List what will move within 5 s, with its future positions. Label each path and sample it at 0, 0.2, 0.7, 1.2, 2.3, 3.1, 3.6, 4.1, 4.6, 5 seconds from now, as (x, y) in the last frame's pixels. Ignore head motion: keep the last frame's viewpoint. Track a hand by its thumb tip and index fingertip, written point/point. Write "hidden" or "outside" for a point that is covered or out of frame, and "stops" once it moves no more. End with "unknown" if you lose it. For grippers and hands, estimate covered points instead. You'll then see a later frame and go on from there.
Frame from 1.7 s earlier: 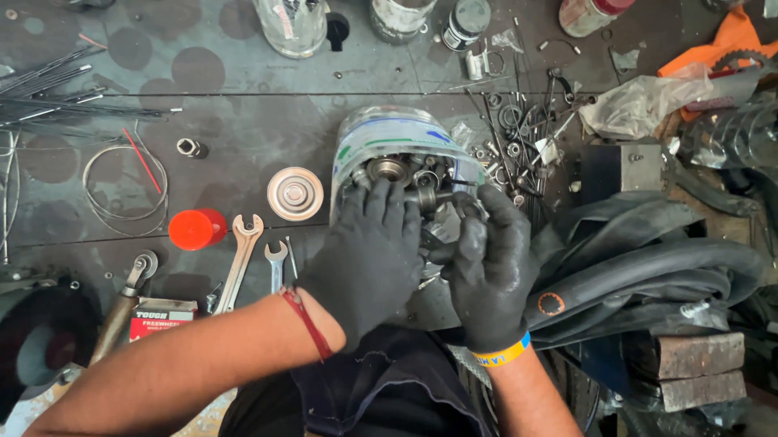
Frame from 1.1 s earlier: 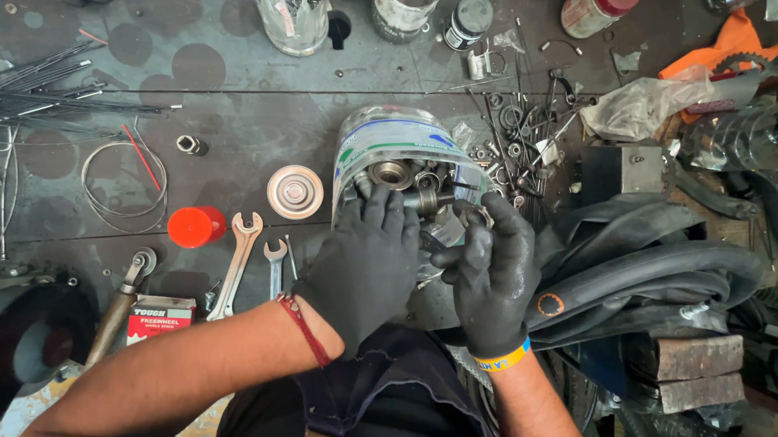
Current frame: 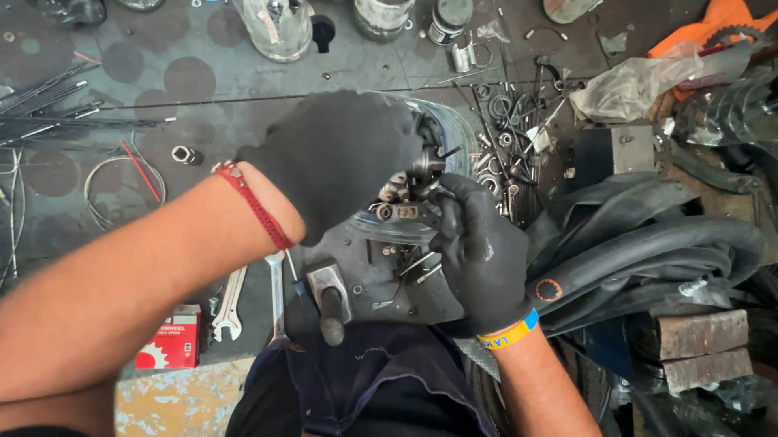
clear plastic tub of metal parts: (411, 170) (406, 170) (411, 171) (403, 163) (405, 174) (405, 174) (401, 177) (410, 170) (420, 141) (405, 157)
left hand: (389, 148)/(396, 156) (402, 168)/(418, 163) (383, 135)/(388, 139) (382, 149)/(393, 122) (425, 158)/(412, 133) (338, 150)/(352, 156) (326, 145)/(335, 155) (374, 178)/(388, 176) (426, 197)/(439, 177) (381, 233)/(384, 227)
right hand: (449, 202)/(445, 182) (451, 203)/(444, 182) (448, 209)/(444, 186) (441, 200)/(435, 189) (430, 221)/(419, 205) (434, 227)/(430, 205) (431, 237)/(430, 215) (433, 235)/(424, 209) (434, 209)/(451, 159) (428, 242)/(428, 199)

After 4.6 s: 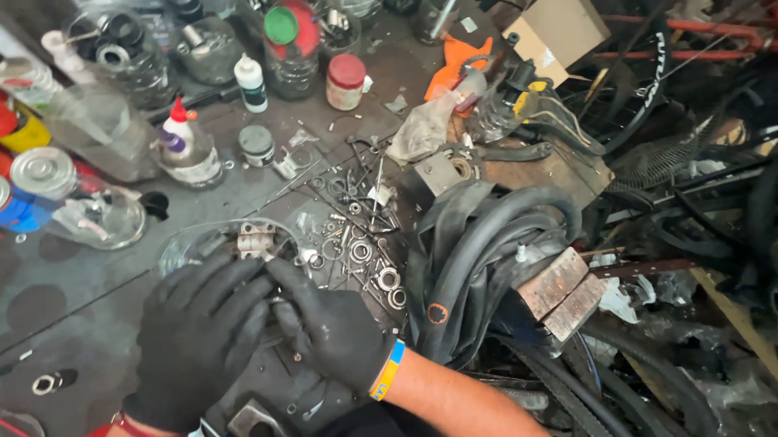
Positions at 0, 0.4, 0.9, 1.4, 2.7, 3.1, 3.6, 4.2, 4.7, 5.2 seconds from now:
clear plastic tub of metal parts: (237, 267) (227, 287) (226, 295) (222, 293) (219, 299) (218, 300) (222, 302) (214, 306) (207, 311) (208, 304)
left hand: (262, 308)/(269, 285) (222, 365)/(235, 354) (248, 399)/(232, 395) (249, 394)/(225, 391) (241, 411)/(232, 392) (231, 407)/(234, 388) (242, 379)/(237, 362) (237, 379)/(229, 373) (231, 384)/(227, 373) (234, 373)/(237, 355)
right hand: (280, 311)/(272, 266) (285, 341)/(273, 306) (221, 340)/(195, 318) (249, 333)/(245, 328) (226, 313)/(225, 313) (231, 300)/(227, 295) (196, 307)/(196, 301) (238, 307)/(240, 305) (233, 333)/(227, 310) (229, 293)/(236, 262)

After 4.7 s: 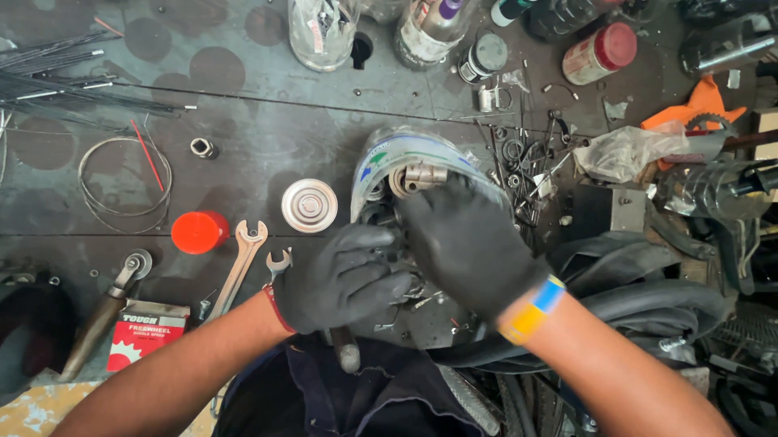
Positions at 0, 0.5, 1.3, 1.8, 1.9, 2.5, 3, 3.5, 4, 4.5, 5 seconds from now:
dark steel bearing ring: hidden hidden hidden hidden hidden hidden hidden hidden (431, 162) (416, 193) (425, 188)
ribbed bronze-colored freehub body: (402, 181) hidden hidden (405, 183) (408, 166) stops
left hand: (408, 283)/(408, 270) (416, 276)/(432, 264) (416, 284)/(426, 274) (416, 288)/(426, 277) (420, 282)/(424, 271) (413, 277)/(417, 270) (414, 289)/(416, 278) (409, 279)/(417, 269) (409, 274)/(419, 263) (414, 275)/(406, 265) (413, 267)/(414, 256)
right hand: (407, 232)/(407, 205) (392, 185)/(413, 161) (376, 208)/(382, 189) (418, 199)/(415, 168) (428, 198)/(417, 174) (377, 199)/(394, 190) (362, 180)/(376, 164) (380, 192)/(409, 165) (410, 214)/(428, 158) (409, 250)/(412, 195) (420, 254)/(420, 186)

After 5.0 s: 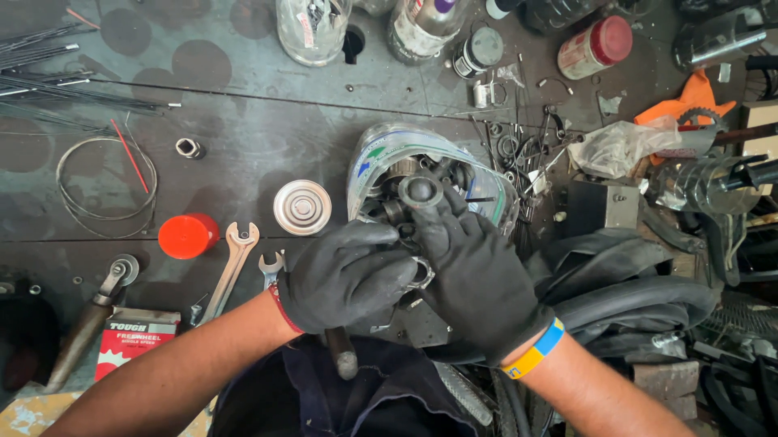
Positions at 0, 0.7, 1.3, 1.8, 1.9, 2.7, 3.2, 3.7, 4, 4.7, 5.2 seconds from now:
dark steel bearing ring: (421, 191) (421, 205) (438, 209) (409, 226) (407, 228) hidden hidden hidden hidden hidden hidden
left hand: (409, 273)/(411, 263) (404, 280)/(407, 261) (409, 276)/(409, 263) (402, 273)/(404, 263) (400, 274)/(403, 264) (401, 291)/(410, 269) (400, 296)/(409, 270) (407, 297)/(417, 266) (419, 289)/(423, 256) (414, 292)/(423, 256) (410, 302)/(416, 271)
right hand: (415, 258)/(416, 189) (421, 261)/(419, 201) (411, 264)/(431, 196) (408, 266)/(400, 224) (409, 253)/(407, 226) (365, 181)/(379, 163) (370, 199)/(400, 186) (363, 169)/(377, 167) (361, 167)/(371, 168) (363, 165)/(378, 166) (401, 165)/(407, 164)

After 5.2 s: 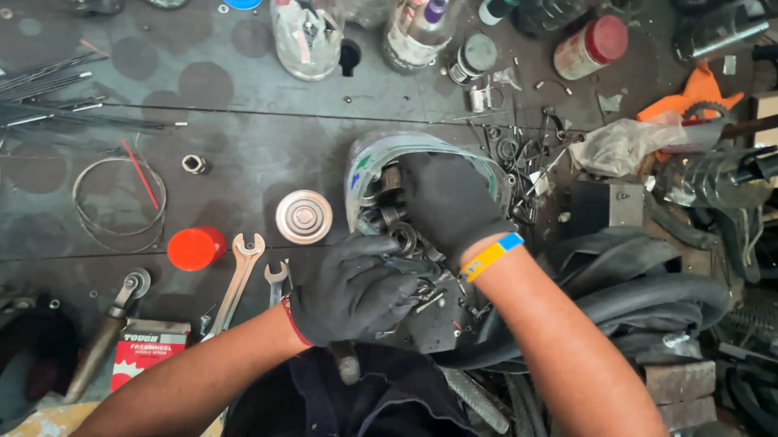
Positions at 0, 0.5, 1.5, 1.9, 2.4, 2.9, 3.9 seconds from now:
clear plastic tub of metal parts: (423, 204) (412, 188) (396, 179) (389, 178) (407, 179) (412, 179) (414, 178)
shiny silver bearing cup: hidden hidden hidden (393, 162) (420, 159) (440, 185) (486, 171)
left hand: (410, 308)/(415, 277) (415, 298)/(413, 261) (407, 293)/(404, 257) (401, 286)/(404, 248) (408, 285)/(408, 251) (406, 284)/(409, 251) (407, 271)/(409, 242)
right hand: (399, 173)/(406, 172) (346, 137)/(359, 140) (349, 133)/(368, 136) (396, 153)/(394, 144) (433, 170)/(429, 173) (459, 183)/(466, 179) (493, 190)/(492, 184)

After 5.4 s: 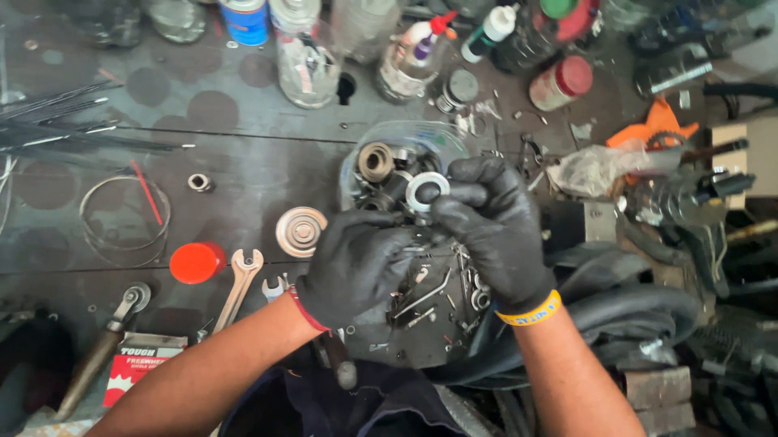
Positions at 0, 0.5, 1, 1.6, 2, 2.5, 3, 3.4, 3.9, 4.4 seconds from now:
clear plastic tub of metal parts: (404, 186) (370, 191) (371, 193) (412, 215) (416, 238) (419, 238) (421, 255) (413, 247) stops
shiny silver bearing cup: (427, 192) (347, 197) (280, 202) stops
left hand: (411, 252)/(411, 231) (403, 250)/(397, 225) (397, 253)/(392, 238) (417, 265)/(410, 259) (430, 215)/(423, 217) (424, 231)/(419, 240) (436, 235)/(433, 220) (427, 233)/(404, 226) (473, 206)/(476, 206) (302, 157)/(309, 145)
right hand: (438, 202)/(459, 174) (276, 152)/(275, 143) (366, 104)/(355, 86) (478, 212)/(480, 187) (478, 242)/(480, 209) (486, 250)/(484, 219) (500, 252)/(492, 223) (486, 231)/(478, 206) (474, 249)/(477, 223) (479, 250)/(478, 225)

